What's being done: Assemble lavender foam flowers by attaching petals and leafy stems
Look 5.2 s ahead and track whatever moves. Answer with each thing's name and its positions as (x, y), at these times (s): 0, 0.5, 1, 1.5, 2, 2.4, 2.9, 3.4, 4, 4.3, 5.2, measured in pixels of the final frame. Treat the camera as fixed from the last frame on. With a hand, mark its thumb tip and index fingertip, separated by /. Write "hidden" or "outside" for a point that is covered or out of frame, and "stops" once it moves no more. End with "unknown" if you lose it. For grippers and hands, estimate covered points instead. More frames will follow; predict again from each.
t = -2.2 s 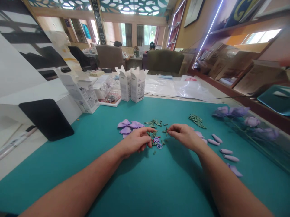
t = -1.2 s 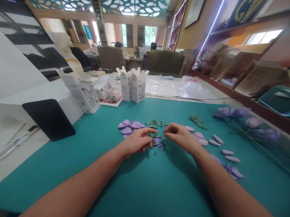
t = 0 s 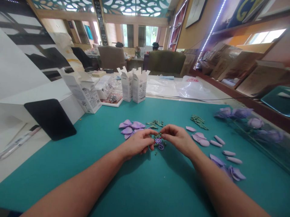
long green flower stem: (155, 136) (155, 136) (153, 135) (153, 135) (152, 133) (149, 128) (147, 125) (149, 126) (150, 128) (150, 128) (153, 136)
green star-shaped calyx: (160, 134) (159, 134) (157, 135) (156, 135) (158, 133) (167, 132) (169, 131) (168, 132) (168, 132) (168, 132) (163, 133)
left hand: (155, 141)/(159, 136) (155, 141)/(158, 135) (154, 141)/(158, 134) (152, 141)/(159, 137) (151, 139)/(156, 133) (148, 135)/(151, 128) (145, 132)/(148, 123) (146, 134)/(150, 126) (147, 135)/(151, 127) (148, 136)/(152, 128) (149, 139)/(157, 134)
right hand: (161, 136)/(161, 134) (161, 135)/(157, 133) (161, 134)/(155, 133) (161, 135)/(153, 134) (162, 134)/(154, 131) (169, 129)/(164, 129) (175, 126)/(170, 124) (167, 128)/(167, 119) (180, 135)/(172, 125) (178, 133)/(174, 132) (163, 133)/(161, 133)

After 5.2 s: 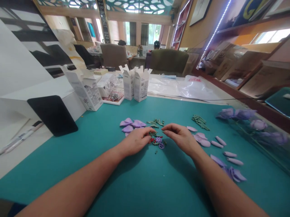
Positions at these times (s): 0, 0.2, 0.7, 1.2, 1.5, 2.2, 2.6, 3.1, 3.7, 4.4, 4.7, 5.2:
green star-shaped calyx: (163, 132) (162, 133) (160, 134) (160, 134) (160, 133) (159, 134) (161, 132) hidden hidden hidden hidden (157, 135)
left hand: (150, 137)/(157, 133) (150, 138)/(158, 135) (150, 139)/(159, 135) (150, 138)/(158, 135) (151, 138)/(158, 134) (151, 138)/(158, 135) (151, 137)/(157, 133) (152, 134)/(150, 139) (151, 134)/(147, 138) (151, 132)/(148, 140) (151, 134)/(148, 140) (154, 138)/(153, 146)
right hand: (164, 132)/(162, 132) (163, 132)/(160, 132) (162, 133)/(158, 132) (162, 133)/(158, 132) (161, 133)/(159, 132) (160, 134)/(158, 133) (160, 131)/(163, 130) (161, 129)/(162, 132) (164, 130)/(159, 131) (166, 130)/(160, 129) (165, 132)/(158, 130) (159, 135)/(157, 136)

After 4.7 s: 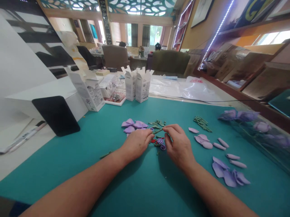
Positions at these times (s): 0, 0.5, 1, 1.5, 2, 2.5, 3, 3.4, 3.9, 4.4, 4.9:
long green flower stem: (155, 133) (157, 137) (157, 138) (157, 137) (152, 125) (148, 123) (148, 119) (144, 124) (143, 124) (137, 118) (135, 118)
green star-shaped calyx: hidden (159, 136) (160, 136) (160, 135) (171, 131) stops
lavender foam petal: hidden hidden hidden hidden hidden hidden (136, 140) (136, 141) (132, 147) stops
left hand: (153, 135)/(150, 141) (157, 139)/(156, 147) (157, 139)/(155, 147) (158, 140)/(156, 147) (149, 129)/(152, 127) (145, 126)/(149, 125) (145, 123)/(148, 124) (146, 134)/(142, 128) (139, 131)/(139, 129) (138, 124)/(134, 126) (136, 123)/(133, 125)
right hand: (168, 133)/(160, 131) (161, 136)/(160, 137) (158, 138)/(158, 139) (161, 134)/(159, 134) (174, 127)/(170, 127) (155, 143)/(148, 134) (164, 136)/(158, 136) (161, 139)/(153, 134) (162, 139)/(153, 138) (157, 139)/(150, 136) (141, 130)/(143, 132)

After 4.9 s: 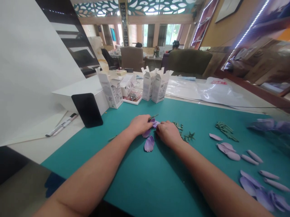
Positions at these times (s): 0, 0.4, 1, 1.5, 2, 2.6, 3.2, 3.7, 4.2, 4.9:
long green flower stem: (153, 118) (156, 122) (169, 126) (175, 131) (176, 133) (176, 134) (176, 134) (176, 134) (176, 133) (175, 136)
left hand: (153, 122)/(150, 124) (156, 128)/(153, 128) (168, 129)/(168, 131) (173, 134)/(173, 136) (174, 134)/(172, 139) (174, 135)/(171, 139) (173, 135)/(169, 139) (173, 136)/(169, 140) (173, 136)/(170, 139) (175, 137)/(171, 144)
right hand: (158, 130)/(159, 132) (164, 134)/(163, 136) (178, 133)/(177, 129) (185, 129)/(184, 132) (184, 130)/(184, 133) (184, 130)/(184, 134) (183, 131)/(184, 133) (182, 131)/(183, 134) (181, 131)/(183, 134) (180, 131)/(181, 136)

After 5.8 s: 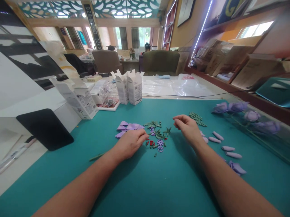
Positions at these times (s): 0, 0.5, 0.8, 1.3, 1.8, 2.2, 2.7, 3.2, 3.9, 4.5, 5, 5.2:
long green flower stem: (97, 158) (95, 159) (94, 159) (95, 157) (95, 159) (93, 162) (94, 160) (95, 159) (97, 159) (90, 165) (146, 131) (144, 130)
green star-shaped calyx: (168, 131) (168, 130) (167, 131) (158, 130) (157, 129) (156, 129) (155, 130) (155, 131) (154, 131) (155, 129) (155, 128) (159, 128)
left hand: (148, 136)/(145, 143) (146, 135)/(147, 139) (146, 136)/(147, 139) (147, 137)/(151, 135) (146, 136)/(151, 136) (146, 135)/(150, 135) (146, 136)/(150, 136) (146, 136)/(150, 135) (147, 136)/(153, 132) (145, 135)/(152, 132) (140, 140)/(150, 131) (141, 136)/(148, 129)
right hand: (174, 119)/(173, 120) (175, 134)/(167, 132) (172, 133)/(168, 132) (158, 133)/(161, 130) (156, 128)/(160, 132) (156, 128)/(160, 133) (157, 131)/(158, 134) (156, 132)/(158, 136) (156, 133)/(159, 137) (157, 130)/(157, 134) (155, 133)/(156, 132) (162, 127)/(160, 127)

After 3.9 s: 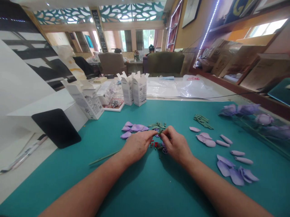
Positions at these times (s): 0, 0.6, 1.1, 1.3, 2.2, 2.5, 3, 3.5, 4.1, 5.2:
long green flower stem: (103, 158) (97, 164) (151, 132) (150, 131) (149, 130) (150, 131) (149, 131) (150, 131) (98, 155) (110, 144)
left hand: (152, 137)/(158, 133) (151, 136)/(157, 133) (146, 141)/(155, 132) (146, 137)/(153, 130) (149, 134)/(151, 130) (149, 135)/(153, 132) (149, 134)/(153, 132) (149, 134)/(153, 133) (148, 137)/(152, 139) (156, 137)/(153, 142)
right hand: (162, 135)/(164, 138) (163, 131)/(162, 135) (161, 134)/(161, 133) (168, 128)/(165, 128) (169, 136)/(158, 132) (169, 137)/(159, 132) (174, 136)/(164, 131) (177, 134)/(169, 132) (176, 134)/(174, 136) (165, 133)/(160, 135)

